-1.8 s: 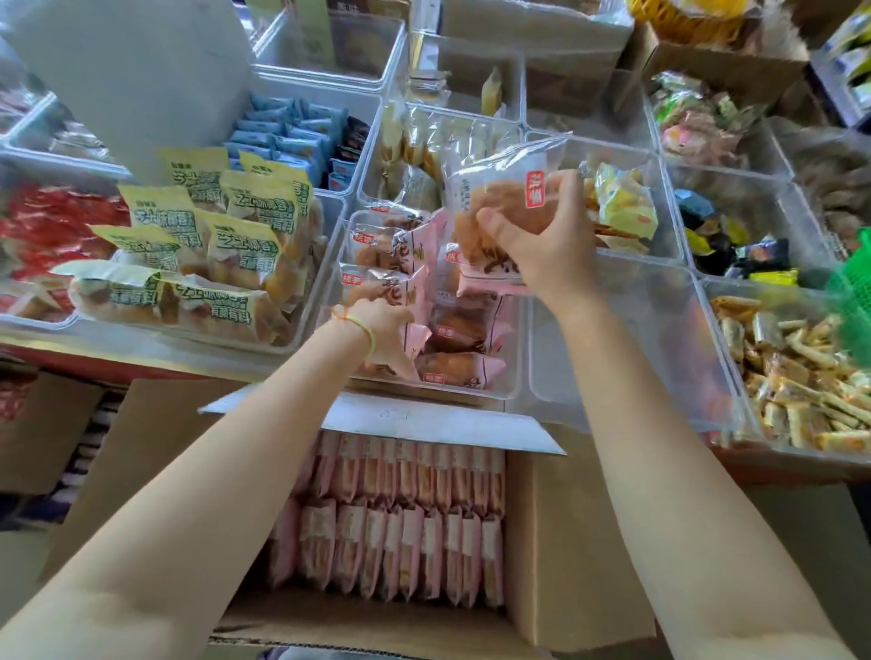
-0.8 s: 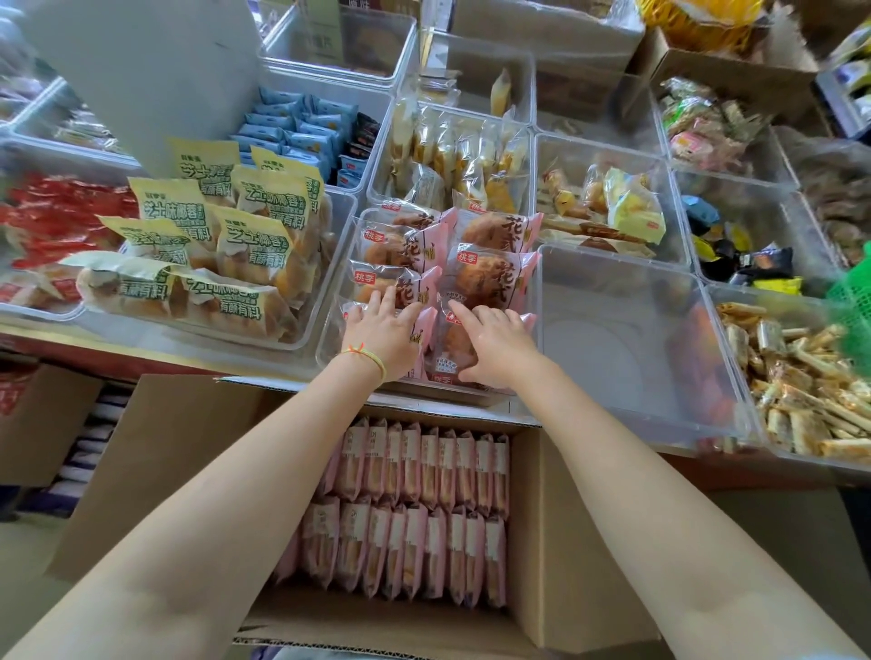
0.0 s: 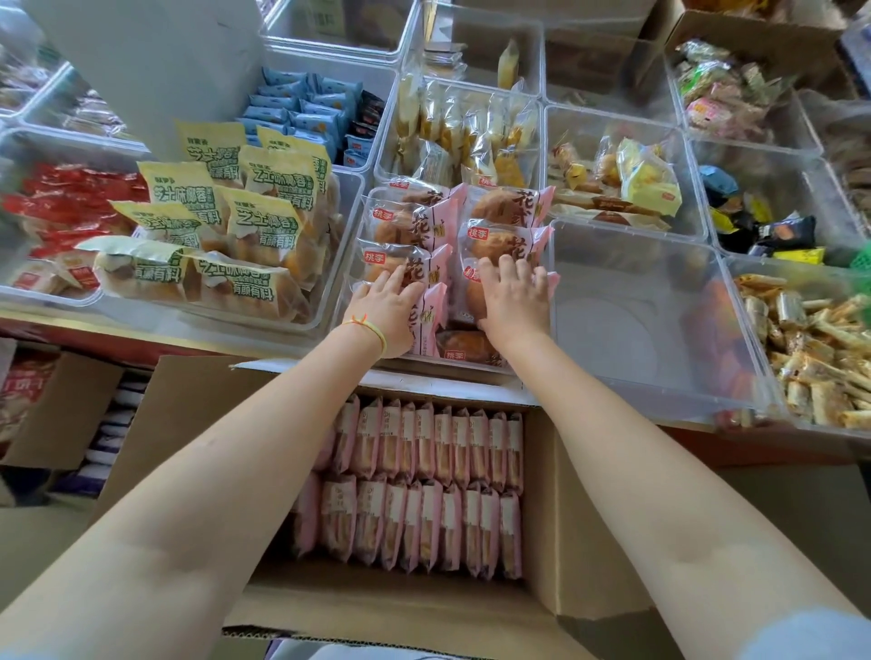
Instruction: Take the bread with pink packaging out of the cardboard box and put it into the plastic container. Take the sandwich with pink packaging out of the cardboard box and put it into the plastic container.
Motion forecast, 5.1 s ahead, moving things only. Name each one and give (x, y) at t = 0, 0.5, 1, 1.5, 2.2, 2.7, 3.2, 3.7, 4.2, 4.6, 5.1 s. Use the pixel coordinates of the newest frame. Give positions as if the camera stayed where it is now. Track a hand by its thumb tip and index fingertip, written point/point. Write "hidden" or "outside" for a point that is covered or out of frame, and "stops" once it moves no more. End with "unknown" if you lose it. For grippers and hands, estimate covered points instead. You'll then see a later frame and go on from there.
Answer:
pink wrapped sandwich: hidden hidden hidden (325, 417) (302, 438) (307, 476) (556, 318) (633, 272) (583, 275) (591, 274) (592, 270)
left hand: (398, 326)/(421, 278) (415, 319)/(418, 340) (274, 412)/(269, 405) (265, 442)/(283, 392) (274, 424)/(282, 398) (272, 455)/(304, 433) (539, 316)/(522, 282) (562, 314)/(566, 282) (555, 304)/(557, 283) (577, 316)/(575, 292) (620, 383)/(603, 381)
right hand: (492, 314)/(487, 261) (449, 315)/(439, 326) (338, 452)/(343, 450) (307, 433)/(332, 407) (321, 442)/(323, 451) (344, 430)/(341, 440) (567, 334)/(580, 321) (654, 282)/(659, 278) (600, 269)/(631, 261) (614, 278)/(626, 270) (669, 402)/(656, 399)

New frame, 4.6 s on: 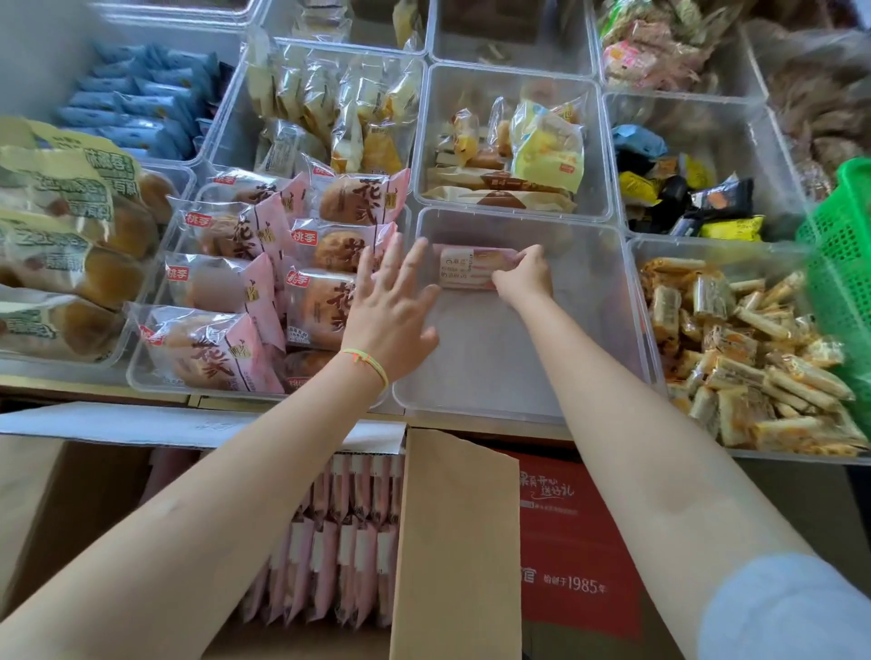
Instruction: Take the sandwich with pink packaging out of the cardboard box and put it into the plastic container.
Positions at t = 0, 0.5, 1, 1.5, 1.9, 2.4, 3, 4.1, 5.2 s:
pink wrapped sandwich: hidden hidden hidden hidden hidden (227, 464) (213, 467) (507, 401) (472, 290)
pink wrapped sandwich: hidden hidden hidden hidden hidden (208, 457) (187, 462) (415, 367) (418, 319)
left hand: (433, 328)/(433, 299) (476, 410)/(466, 404) (470, 409)/(460, 404) (332, 375)/(312, 418) (176, 523)/(182, 543) (197, 497)/(195, 475) (184, 504)/(181, 506) (419, 359)/(417, 361) (417, 318)/(393, 299)
right hand: (500, 272)/(516, 261) (540, 427)/(524, 424) (554, 423)/(526, 422) (397, 471)/(383, 498) (213, 528)/(226, 546) (231, 474)/(243, 476) (210, 492)/(208, 494) (494, 412)/(476, 392) (501, 291)/(512, 290)

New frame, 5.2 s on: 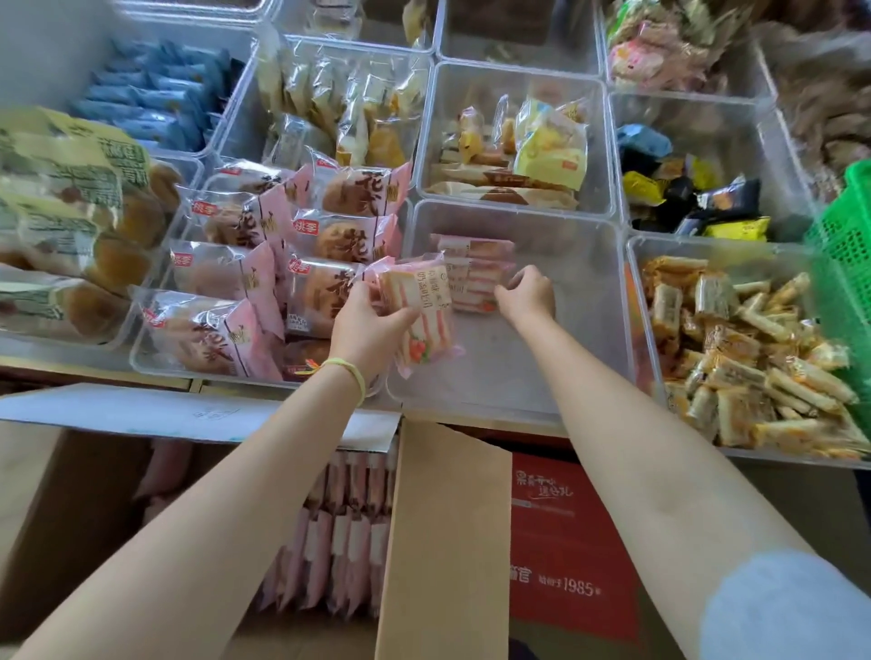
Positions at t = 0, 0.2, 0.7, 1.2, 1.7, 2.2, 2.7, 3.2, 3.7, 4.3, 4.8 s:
pink wrapped sandwich: (416, 310) (445, 287) (462, 303) (465, 302) (473, 298) stops
pink wrapped sandwich: hidden hidden hidden hidden hidden hidden (279, 441) (273, 435) (279, 445) (237, 501) (343, 409)
pink wrapped sandwich: hidden hidden hidden hidden hidden hidden (234, 450) (226, 446) (227, 452) (193, 487) (203, 386)
left hand: (414, 308)/(391, 290) (439, 290)/(424, 279) (381, 330)/(396, 308) (380, 335)/(397, 306) (382, 320)/(385, 332) (203, 503)/(213, 515) (228, 480)/(243, 471) (210, 496)/(238, 476) (218, 467)/(230, 464) (174, 473)/(211, 479) (140, 378)/(220, 353)
right hand: (501, 286)/(512, 286) (472, 265)/(463, 285) (503, 312)/(496, 303) (485, 295)/(510, 279) (447, 420)/(430, 442) (250, 485)/(261, 498) (263, 456)/(319, 439) (236, 452)/(318, 433) (257, 453)/(300, 441) (199, 506)/(225, 476) (345, 404)/(317, 374)

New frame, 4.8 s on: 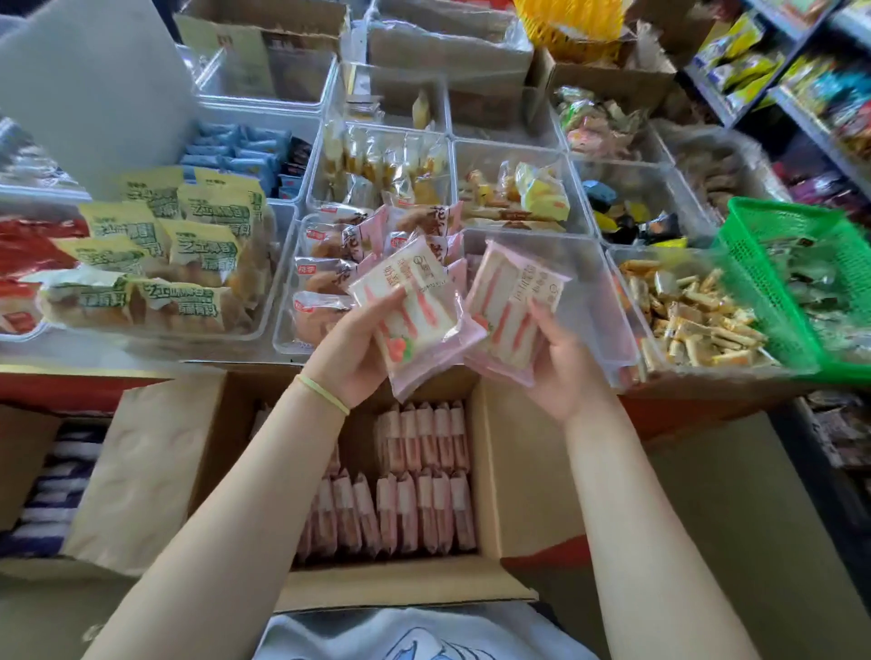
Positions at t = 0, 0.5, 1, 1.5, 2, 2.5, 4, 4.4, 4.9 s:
pink wrapped sandwich: (513, 310) (567, 280) (503, 318) (534, 303) (519, 301) (505, 300) stops
pink wrapped sandwich: (414, 313) (496, 292) (500, 342) (515, 304) (519, 311) (504, 324) (507, 316) stops
pink wrapped sandwich: hidden hidden hidden hidden hidden hidden (398, 423) (388, 404) (436, 353)
pink wrapped sandwich: hidden hidden hidden hidden hidden hidden (377, 438) (357, 427) (385, 365)
left hand: (405, 294)/(424, 292) (500, 289)/(492, 278) (498, 324)/(491, 329) (520, 297)/(507, 299) (504, 343)/(494, 347) (504, 346)/(498, 349) (327, 466)/(333, 473) (350, 417)/(341, 427) (392, 357)/(407, 349)
right hand: (521, 302)/(488, 298) (566, 303)/(577, 285) (523, 311)/(514, 303) (543, 285)/(540, 295) (536, 312)/(538, 311) (535, 314)/(545, 309) (377, 443)/(389, 424) (363, 432)/(370, 414) (431, 369)/(448, 333)

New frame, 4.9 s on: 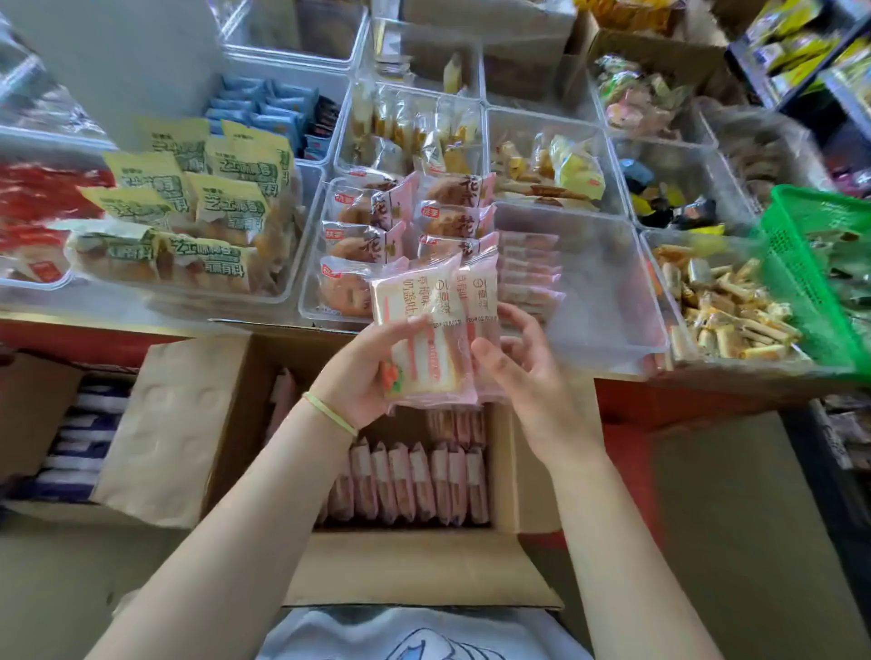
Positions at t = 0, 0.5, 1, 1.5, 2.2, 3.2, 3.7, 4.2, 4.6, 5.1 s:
pink wrapped sandwich: (479, 324) (595, 256) (526, 320) (541, 310) stops
pink wrapped sandwich: (422, 335) (531, 268) (509, 329) (526, 321) (542, 314) (542, 328) stops
pink wrapped sandwich: hidden hidden hidden hidden hidden hidden (448, 385) (414, 392) (393, 377) (531, 420)
pink wrapped sandwich: hidden hidden hidden hidden hidden hidden (437, 398) (411, 409) (384, 401) (466, 416)
left hand: (429, 326)/(444, 319) (536, 253)/(532, 253) (518, 308)/(506, 318) (524, 296)/(521, 309) (526, 326)/(522, 331) (481, 417)/(482, 437) (367, 419)/(374, 418) (370, 428)/(375, 437) (386, 410)/(370, 411) (471, 390)/(489, 399)
right hand: (473, 341)/(488, 305) (627, 276)/(622, 262) (553, 316)/(545, 311) (568, 298)/(584, 295) (577, 315)/(556, 306) (502, 423)/(491, 439) (440, 406)/(464, 380) (422, 419)/(433, 392) (385, 411)/(415, 378) (516, 405)/(500, 396)

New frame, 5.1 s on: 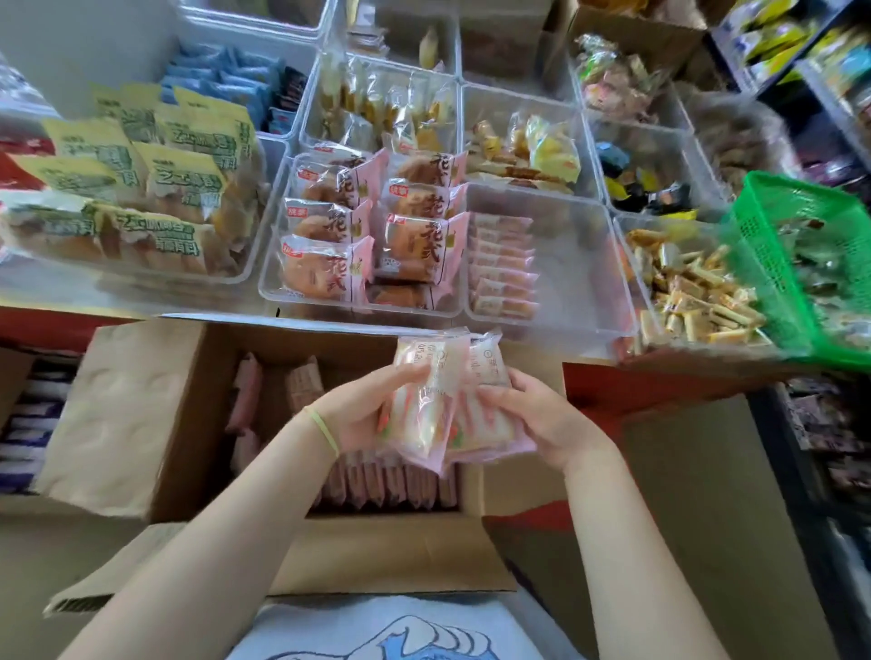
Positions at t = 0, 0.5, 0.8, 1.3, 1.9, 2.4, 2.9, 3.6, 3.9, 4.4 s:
pink wrapped sandwich: (485, 401) (645, 267) (612, 240) (560, 225) (555, 236) (578, 221) stops
pink wrapped sandwich: (426, 399) (567, 265) (560, 247) (534, 256) (536, 253) (589, 205) (556, 242) (560, 238) (567, 240) (594, 238)
left hand: (431, 373)/(450, 382) (547, 257)/(544, 259) (543, 249)/(527, 252) (512, 257)/(499, 266) (512, 258)/(501, 264) (551, 263)/(534, 241) (506, 308)/(518, 265) (503, 313)/(516, 264) (513, 306)/(515, 269) (541, 337)/(537, 345)
right hand: (477, 388)/(463, 379) (626, 281)/(635, 262) (610, 240)/(616, 241) (570, 230)/(563, 221) (568, 238)/(561, 215) (578, 222)/(593, 207) (572, 246)/(556, 234) (556, 253)/(548, 255) (559, 256)/(552, 240) (527, 364)/(520, 377)

